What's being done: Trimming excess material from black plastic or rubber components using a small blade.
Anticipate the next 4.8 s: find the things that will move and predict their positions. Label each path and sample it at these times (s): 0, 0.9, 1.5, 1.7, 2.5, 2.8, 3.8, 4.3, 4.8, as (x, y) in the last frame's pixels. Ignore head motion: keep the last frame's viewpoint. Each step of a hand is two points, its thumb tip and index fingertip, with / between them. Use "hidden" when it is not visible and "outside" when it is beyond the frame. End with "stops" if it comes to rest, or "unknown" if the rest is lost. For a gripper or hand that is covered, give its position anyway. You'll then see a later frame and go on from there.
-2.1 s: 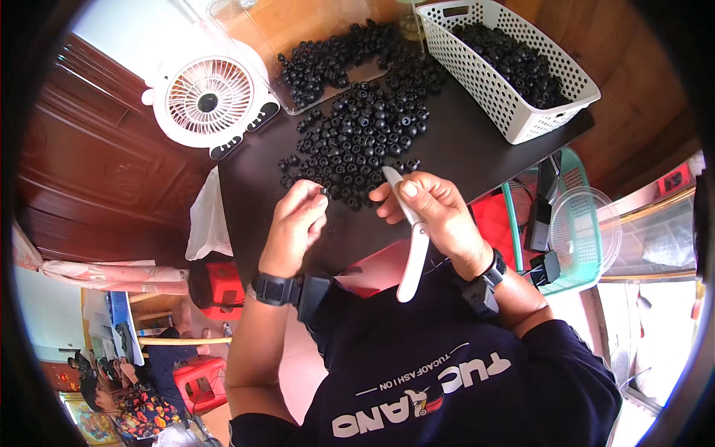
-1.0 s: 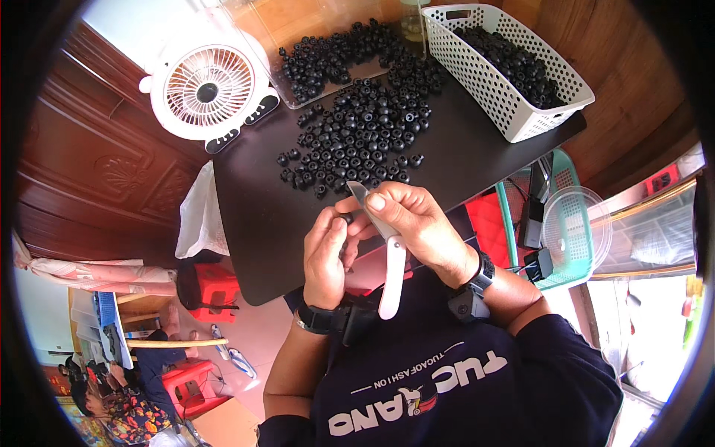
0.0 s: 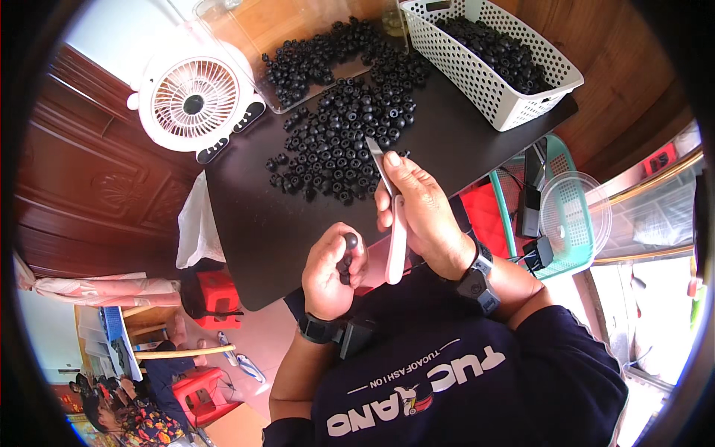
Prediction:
small folding knife with white handle: (397, 208) (365, 223) (356, 235) (378, 222) (374, 244) (369, 249) stops
handful of small round black plastic parts: (347, 253) hidden hidden (362, 249) (339, 253) (334, 255) stops
left hand: (337, 236)/(358, 252) (367, 226)/(388, 241) (354, 226)/(376, 250) (342, 224)/(368, 242) (323, 237)/(342, 252) (319, 239)/(336, 254) stops
right hand: (394, 155)/(386, 180) (345, 189)/(344, 201) (353, 210)/(349, 223) (380, 192)/(373, 205) (356, 217)/(360, 236) (351, 224)/(348, 235) (350, 231)/(331, 234) stops

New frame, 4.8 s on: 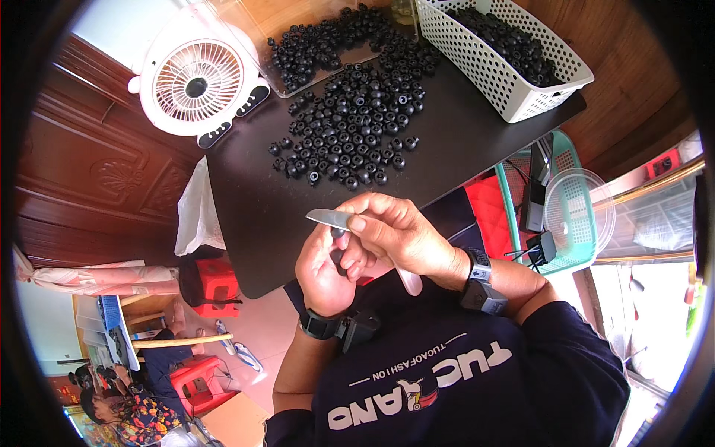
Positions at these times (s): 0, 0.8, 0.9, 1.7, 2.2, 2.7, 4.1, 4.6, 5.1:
small folding knife with white handle: (373, 239) (371, 237) (372, 237) (370, 239) (408, 193) (423, 184) (409, 190) (377, 208) (374, 213)
handful of small round black plastic parts: (337, 245) (338, 244) (339, 244) (341, 247) (290, 228) hidden (327, 201) (331, 238) (330, 244)
left hand: (321, 223)/(339, 244) (320, 221)/(340, 240) (319, 221)/(339, 241) (321, 222)/(342, 242) (267, 205)/(287, 209) (314, 186)/(322, 183) (324, 186)/(337, 191) (323, 212)/(348, 210) (319, 219)/(346, 207)
right hand: (359, 218)/(335, 216) (358, 215)/(340, 217) (358, 215)/(339, 218) (354, 222)/(336, 219) (393, 168)/(378, 163) (411, 157)/(397, 153) (394, 164)/(379, 170) (346, 208)/(344, 204) (343, 216)/(342, 210)

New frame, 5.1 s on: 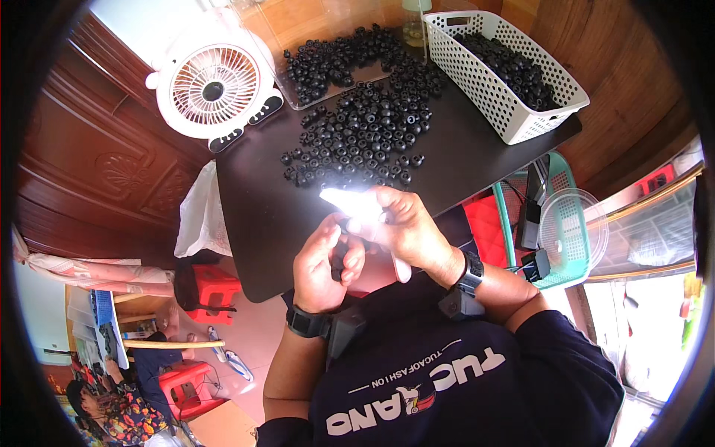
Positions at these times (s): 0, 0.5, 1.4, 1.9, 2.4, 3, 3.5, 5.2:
small folding knife with white handle: (382, 222) (379, 226) (385, 225) (386, 222) (384, 224) (387, 221) (382, 224) (376, 242)
left hand: (329, 227)/(355, 217) (335, 227)/(357, 226) (339, 232)/(361, 230) (344, 235)/(363, 224) (333, 225)/(357, 213) (336, 225)/(362, 222) (333, 229)/(361, 224) (325, 228)/(347, 249)

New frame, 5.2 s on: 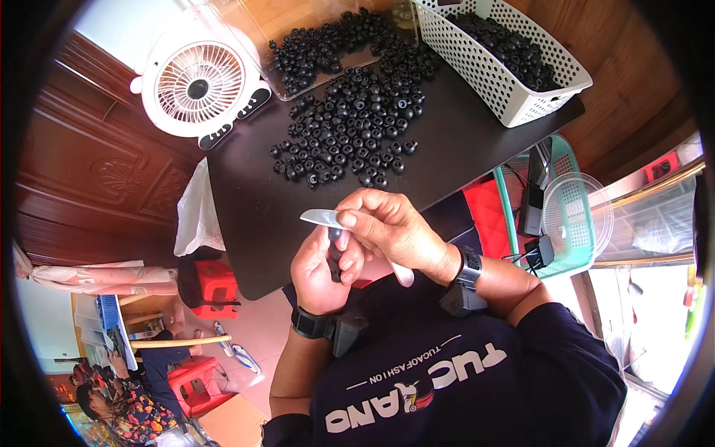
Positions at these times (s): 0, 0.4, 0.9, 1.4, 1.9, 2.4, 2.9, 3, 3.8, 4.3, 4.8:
small folding knife with white handle: (368, 236) (367, 236) (365, 238) (336, 235) (282, 241) (321, 272) (367, 261) (359, 275) (349, 244) (385, 201) (378, 195)
handful of small round black plastic parts: (334, 253) (336, 254) (341, 259) (315, 253) (276, 262) (312, 285) (307, 267) (307, 270) (305, 241) (336, 207) (332, 207)
left hand: (315, 223)/(338, 244) (315, 224)/(339, 246) (323, 228)/(343, 247) (299, 223)/(318, 245) (265, 232)/(280, 248) (294, 246)/(321, 259) (286, 232)/(314, 262) (285, 225)/(315, 247) (288, 186)/(311, 201) (323, 156)/(345, 176) (315, 165)/(336, 194)
right hand: (349, 216)/(338, 223) (351, 218)/(341, 224) (348, 226)/(336, 228) (323, 215)/(314, 224) (271, 233)/(267, 233) (297, 268)/(285, 249) (348, 236)/(323, 230) (340, 260)/(310, 237) (330, 244)/(303, 202) (375, 186)/(351, 162) (358, 167)/(334, 170)

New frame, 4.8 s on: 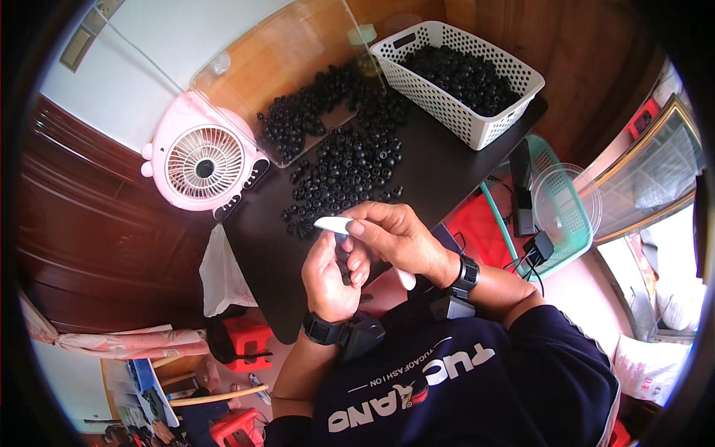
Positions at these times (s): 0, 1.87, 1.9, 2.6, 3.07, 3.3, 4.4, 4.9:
small folding knife with white handle: (375, 241) (377, 240) (377, 240) (379, 252) (376, 258) stops
handful of small round black plastic parts: (342, 257) (344, 277) stops
left hand: (322, 226)/(342, 247) (328, 246)/(346, 261) (327, 247)/(346, 261) (327, 248)/(346, 268) stops
right hand: (355, 223)/(337, 229) (349, 244)/(350, 244) (349, 244)/(350, 245) (358, 226)/(353, 245) (353, 236)/(340, 245) (351, 240)/(336, 247) stops

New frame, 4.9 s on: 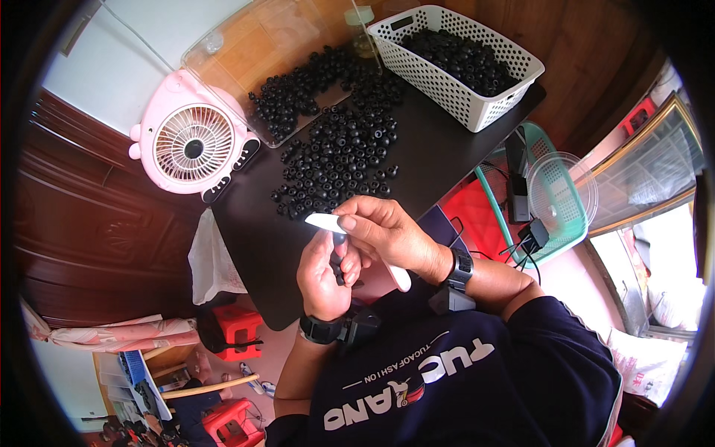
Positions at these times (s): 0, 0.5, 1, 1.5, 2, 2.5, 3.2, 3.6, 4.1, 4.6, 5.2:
small folding knife with white handle: (368, 241) (365, 245) (368, 236) (367, 234) (369, 239) (365, 246) (409, 181) (410, 183) (414, 179) stops
handful of small round black plastic parts: (336, 259) (337, 263) (334, 258) (334, 260) (331, 260) (331, 262) (310, 190) (396, 21) hidden hidden hidden
left hand: (318, 230)/(338, 250) (317, 231)/(338, 250) (318, 231)/(334, 252) (319, 232)/(337, 255) (314, 231)/(333, 256) (312, 232)/(333, 256) (298, 155)/(311, 182) (395, 3)/(401, 22) (350, 10)/(359, 22) (261, 203)/(263, 202) (276, 196)/(266, 191)
right hand: (346, 220)/(332, 228) (344, 223)/(332, 232) (343, 225)/(338, 231) (340, 231)/(341, 233) (349, 210)/(337, 226) (344, 219)/(331, 231) (395, 155)/(386, 160) (398, 159)/(394, 161) stops

